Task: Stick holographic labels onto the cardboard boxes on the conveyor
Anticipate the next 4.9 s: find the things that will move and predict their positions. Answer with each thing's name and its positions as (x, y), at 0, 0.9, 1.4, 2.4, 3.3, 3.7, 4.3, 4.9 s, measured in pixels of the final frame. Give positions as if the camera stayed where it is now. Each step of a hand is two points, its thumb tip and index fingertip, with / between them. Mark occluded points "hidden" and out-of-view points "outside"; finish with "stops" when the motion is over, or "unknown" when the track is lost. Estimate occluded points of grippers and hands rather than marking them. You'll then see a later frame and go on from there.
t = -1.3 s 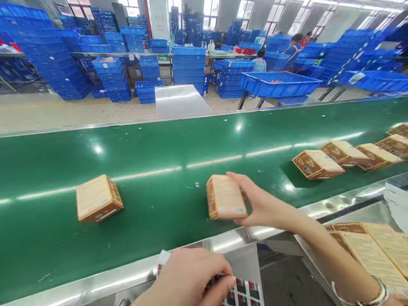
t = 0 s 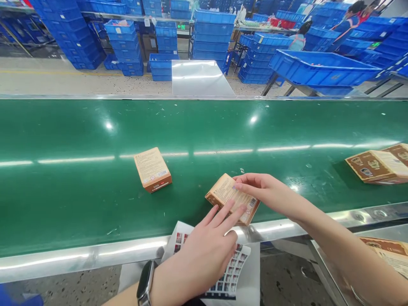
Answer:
holographic label sheet: (214, 263) (174, 270) (84, 295) (61, 262) outside outside outside outside
brown and tan cardboard box: (232, 199) (222, 202) stops
left hand: (234, 245)/(230, 245) (186, 241)/(188, 251) (114, 232)/(119, 247) (88, 215)/(99, 220) outside/(7, 291) (3, 286)/outside outside outside
right hand: (230, 186)/(229, 190) (197, 230)/(196, 225) (122, 246)/(103, 250) (113, 164)/(122, 168) (4, 286)/(3, 287) outside outside unknown

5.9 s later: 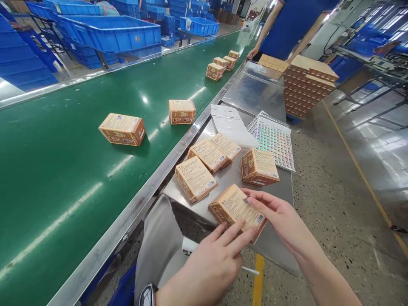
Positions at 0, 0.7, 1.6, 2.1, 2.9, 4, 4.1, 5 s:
holographic label sheet: (214, 257) (211, 261) outside outside outside (96, 300) (103, 289) outside
brown and tan cardboard box: (237, 212) (233, 212) (96, 245) hidden hidden hidden hidden hidden
left hand: (240, 266)/(238, 258) (241, 265)/(240, 255) outside outside outside (86, 257)/(91, 263) (92, 250)/(97, 255) outside
right hand: (247, 195)/(244, 203) (242, 193)/(252, 190) unknown

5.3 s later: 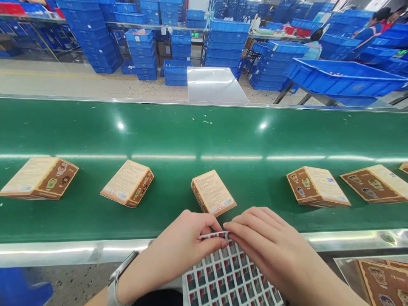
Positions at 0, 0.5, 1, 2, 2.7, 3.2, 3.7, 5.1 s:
holographic label sheet: (226, 274) (227, 274) (232, 270) (249, 277) (225, 243) (227, 259) (238, 263) (241, 256)
left hand: (225, 242)/(220, 248) (226, 247)/(220, 256) (245, 248)/(236, 248) (244, 251)/(234, 246) (217, 220)/(215, 235) (227, 234)/(224, 237) (240, 227)/(235, 231) (228, 225)/(226, 240)
right hand: (241, 231)/(226, 236) (251, 209)/(251, 216) (246, 180)/(246, 187) (252, 232)/(238, 222) (246, 220)/(240, 222) (234, 165)/(236, 164) (244, 167)/(243, 172) (246, 224)/(238, 227)

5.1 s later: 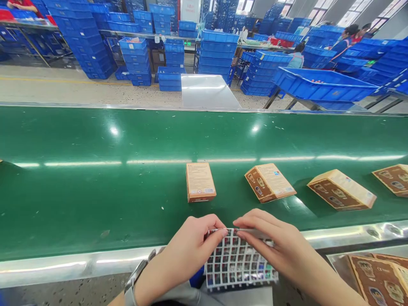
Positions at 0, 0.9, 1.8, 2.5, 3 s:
holographic label sheet: (239, 259) (232, 258) (243, 263) (265, 261) outside
left hand: (225, 229)/(224, 244) (224, 219)/(222, 235) (247, 225)/(244, 232) (267, 224)/(264, 230) (340, 266)/(324, 279)
right hand: (243, 227)/(235, 230) (245, 230)/(227, 228) (256, 168)/(254, 171) (288, 163)/(298, 156) (361, 271)/(344, 258)

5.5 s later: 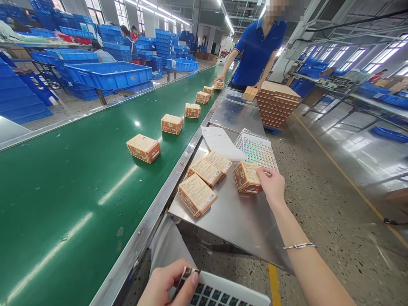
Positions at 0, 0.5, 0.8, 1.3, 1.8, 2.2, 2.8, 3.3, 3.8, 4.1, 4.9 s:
brown and tan cardboard box: (249, 177) (248, 177) (244, 179) (104, 185) (88, 205) stops
right hand: (256, 168)/(257, 172) (259, 161)/(257, 164) (242, 180)/(252, 166) (108, 185)/(110, 160) outside outside outside unknown

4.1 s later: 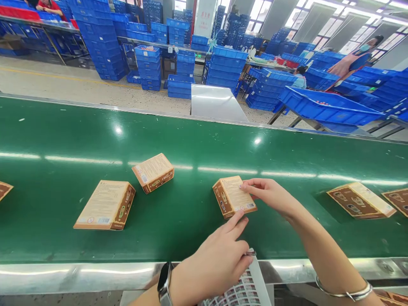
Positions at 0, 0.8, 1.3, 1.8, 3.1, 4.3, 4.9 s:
holographic label sheet: (239, 287) (204, 283) (172, 287) (161, 287) (175, 290) (159, 298) outside
brown and tan cardboard box: (234, 196) (216, 204) stops
brown and tan cardboard box: (153, 172) (153, 172) (158, 182) (167, 184) (171, 216) (201, 215) (201, 215)
left hand: (254, 261)/(249, 264) (205, 281)/(183, 291) (176, 253)/(157, 273) (163, 255)/(144, 273) (165, 296)/(159, 304) (157, 262)/(153, 270) (105, 295)/(120, 288)
right hand: (239, 185)/(240, 191) (174, 173)/(183, 156) (179, 208)/(177, 163) (182, 204)/(173, 169) (198, 207)/(203, 209) (214, 247)/(226, 223) (127, 293)/(132, 278)

